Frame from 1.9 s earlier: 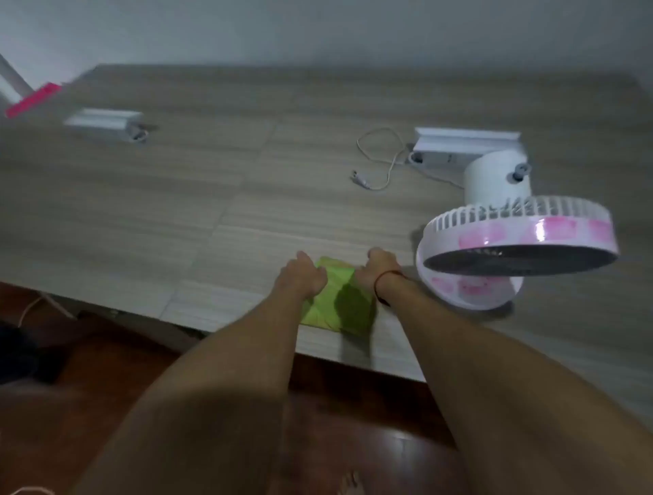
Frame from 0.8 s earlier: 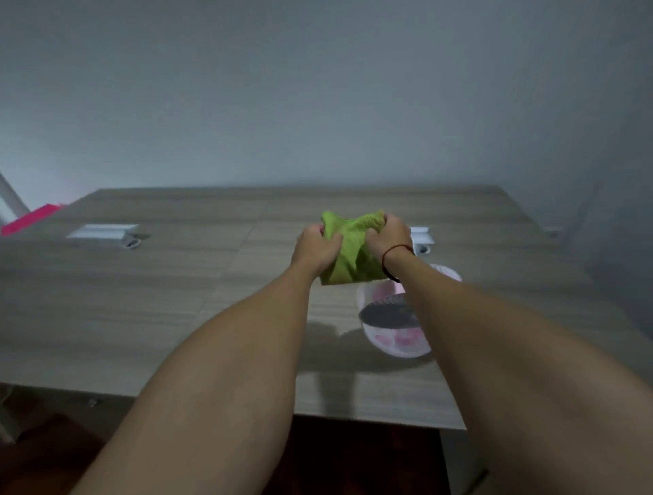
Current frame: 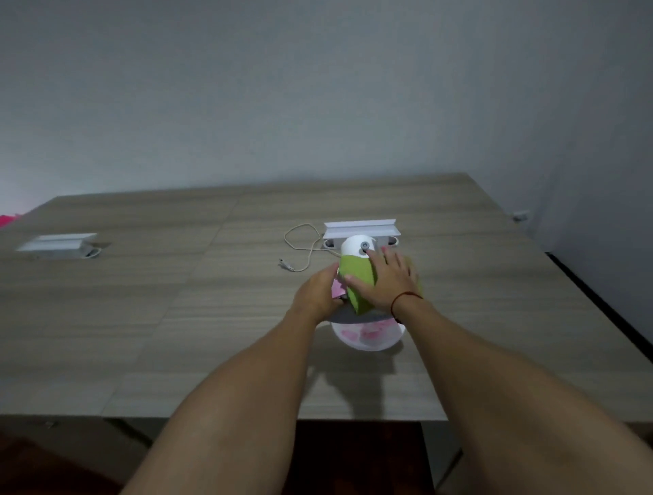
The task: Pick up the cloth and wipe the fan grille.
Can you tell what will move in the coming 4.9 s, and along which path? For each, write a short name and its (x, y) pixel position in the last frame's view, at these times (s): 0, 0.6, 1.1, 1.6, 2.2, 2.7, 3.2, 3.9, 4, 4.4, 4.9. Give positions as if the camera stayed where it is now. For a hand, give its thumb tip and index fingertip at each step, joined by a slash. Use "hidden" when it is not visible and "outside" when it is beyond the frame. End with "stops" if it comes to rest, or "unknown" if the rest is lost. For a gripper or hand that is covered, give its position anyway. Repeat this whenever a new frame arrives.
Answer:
green cloth: (365, 280) (366, 275) (392, 264) (405, 274) (405, 270) (407, 299) (400, 269) (408, 281) (405, 302) (390, 254) (393, 253)
white desk fan: (365, 304) (360, 299) (361, 291) (366, 292) (368, 289) (372, 286) (371, 286) (371, 284) (371, 283) (364, 286) (357, 281)
left hand: (345, 302)/(345, 271) (358, 292)/(349, 269) (360, 295)/(349, 258) (363, 300)/(352, 262) (366, 297)/(352, 255) (372, 291)/(360, 252) (370, 294)/(359, 257) (372, 288)/(358, 252) (369, 289)/(357, 252) (374, 289)/(357, 252) (341, 290)/(333, 259)
right hand: (347, 274)/(368, 247) (368, 263)/(371, 246) (392, 256)/(392, 256) (416, 266)/(406, 275) (413, 262)/(405, 268) (415, 281)/(404, 284) (411, 263)/(398, 270) (408, 267)/(395, 277) (403, 278)/(391, 285) (399, 244)/(384, 254) (399, 250)/(390, 260)

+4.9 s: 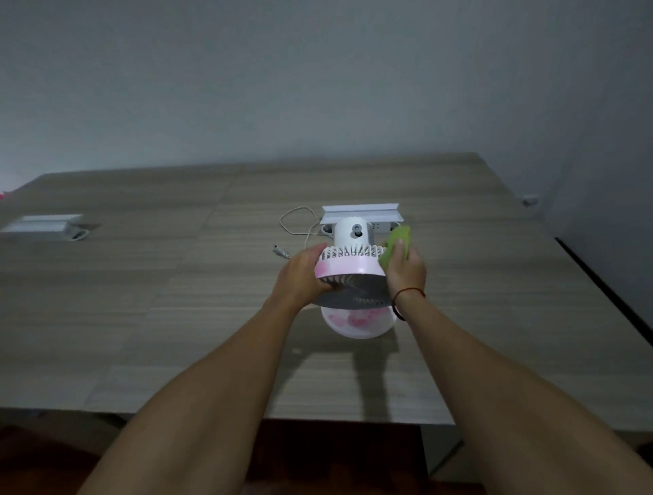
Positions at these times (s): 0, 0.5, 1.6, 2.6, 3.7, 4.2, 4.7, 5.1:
green cloth: (396, 245) (389, 241) (362, 254) (354, 249) (355, 256) (308, 261) (321, 249) (303, 253)
white desk fan: (354, 277) (350, 276) (332, 284) (358, 291) (368, 287) (362, 274) (363, 275) (355, 273)
left hand: (336, 286)/(328, 251) (326, 295)/(319, 258) (319, 294)/(317, 269) (330, 229)/(323, 223) (374, 243)/(354, 227) (307, 263)/(314, 270) (318, 250)/(313, 253) (298, 256)/(305, 261)
right hand: (402, 242)/(392, 252) (400, 234)/(390, 245) (332, 251)/(342, 237) (373, 231)/(375, 222) (385, 249)/(383, 249) (400, 244)/(393, 256) (396, 247)/(390, 258) (394, 246)/(387, 258)

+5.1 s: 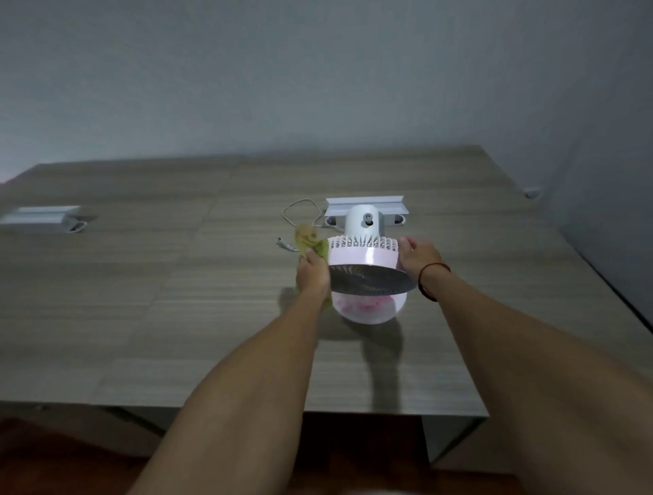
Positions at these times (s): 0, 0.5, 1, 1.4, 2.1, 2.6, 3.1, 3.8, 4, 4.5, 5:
green cloth: (311, 245) (353, 246) (347, 239) (322, 266) (329, 291) (352, 239) (318, 253) (364, 246) (350, 240) (413, 248) (382, 233)
white desk fan: (366, 265) (378, 272) (374, 265) (369, 259) (364, 256) (380, 262) (367, 259) (367, 275) (365, 272) (368, 257) (362, 258)
left hand: (306, 248)/(313, 254) (369, 252)/(366, 226) (351, 238)/(341, 223) (314, 256)/(327, 264) (317, 264)/(337, 266) (359, 242)/(356, 228) (313, 246)/(326, 258) (331, 233)/(327, 211) (321, 263)/(327, 232) (336, 272)/(344, 238) (334, 270)/(342, 237)
right hand: (404, 238)/(396, 250) (403, 244)/(396, 252) (408, 234)/(402, 247) (417, 231)/(410, 243) (412, 228)/(407, 233) (413, 230)/(405, 241) (409, 233)/(404, 238) (392, 199)/(388, 204) (338, 235)/(360, 212) (423, 240)/(419, 243) (390, 224)/(388, 216)

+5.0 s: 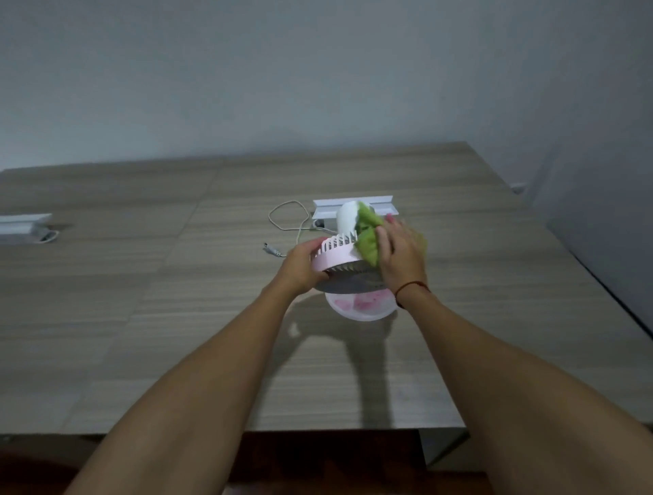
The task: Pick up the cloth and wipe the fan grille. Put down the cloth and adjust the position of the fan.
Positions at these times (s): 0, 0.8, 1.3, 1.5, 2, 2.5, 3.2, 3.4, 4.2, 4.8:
green cloth: (373, 239) (361, 243) (379, 249) (376, 257) (369, 331) (355, 349) (363, 373) (363, 373) (363, 373) (357, 370)
white desk fan: (353, 265) (358, 273) (360, 273) (360, 273) (360, 273) (360, 273) (360, 273) (365, 275) (366, 286) (367, 292)
left hand: (324, 280)/(331, 243) (337, 257)/(334, 250) (368, 236)/(349, 241) (359, 237)/(356, 244) (350, 308)/(331, 307) (349, 337)/(344, 322) (334, 332)/(329, 319) (332, 306)/(323, 289) (335, 318)/(326, 305) (349, 360)/(332, 355)
right hand: (381, 229)/(379, 221) (389, 219)/(389, 216) (403, 238)/(401, 244) (403, 233)/(392, 245) (388, 303)/(386, 310) (360, 340)/(360, 321) (389, 327)/(392, 315) (400, 306)/(398, 296) (398, 317)/(404, 301) (364, 361)/(373, 361)

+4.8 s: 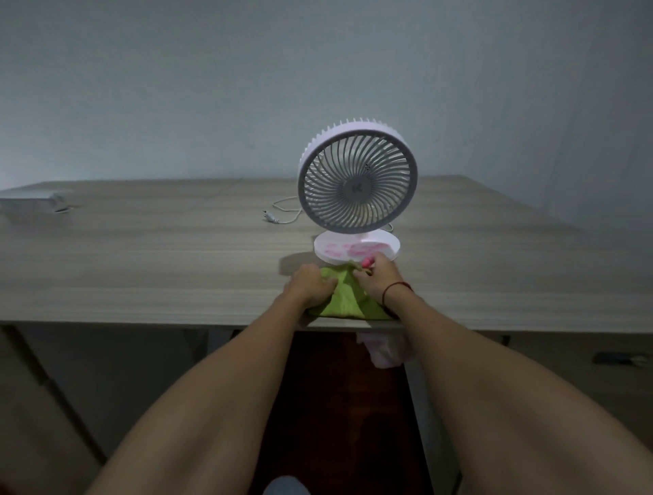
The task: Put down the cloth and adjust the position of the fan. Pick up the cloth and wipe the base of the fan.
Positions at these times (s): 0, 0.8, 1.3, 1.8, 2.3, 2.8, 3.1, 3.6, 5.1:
green cloth: (346, 294) (382, 262) (409, 258) (410, 253) (400, 254) (395, 257) (399, 257) (388, 256) (381, 258)
left hand: (337, 274)/(319, 280) (364, 252)/(341, 240) (341, 258)/(315, 238) (347, 259)/(320, 239) (346, 268)/(314, 248) stops
right hand: (353, 271)/(363, 269) (399, 245)/(401, 240) (366, 262)/(380, 243) (370, 237)/(377, 245) (378, 249)/(385, 260) (358, 249)/(360, 256) (374, 253)/(384, 251) (362, 262)/(364, 258) (369, 249)/(366, 258)

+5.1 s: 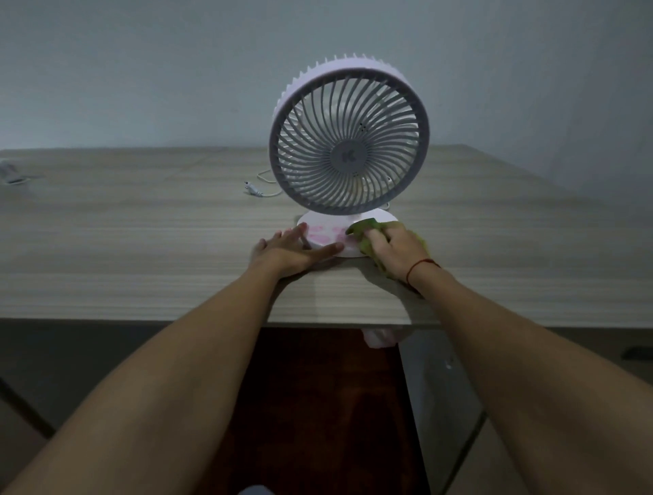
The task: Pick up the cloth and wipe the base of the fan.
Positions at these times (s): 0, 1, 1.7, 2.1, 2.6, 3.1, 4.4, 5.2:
green cloth: (380, 237) (400, 235) (398, 231) (376, 263) (381, 277) (363, 266) (320, 238) (330, 257)
left hand: (343, 247)/(304, 224) (343, 250)/(305, 226) (342, 246)/(306, 222) (334, 241)/(297, 220) (374, 232)/(332, 254) (322, 246)/(322, 251) (297, 210)/(329, 225) (334, 232)/(332, 236)
right hand: (366, 227)/(361, 237) (378, 217)/(381, 231) (376, 213)/(379, 229) (366, 233)/(371, 261) (393, 253)/(422, 267) (396, 258)/(398, 253) (335, 199)/(331, 213) (378, 241)/(375, 224)

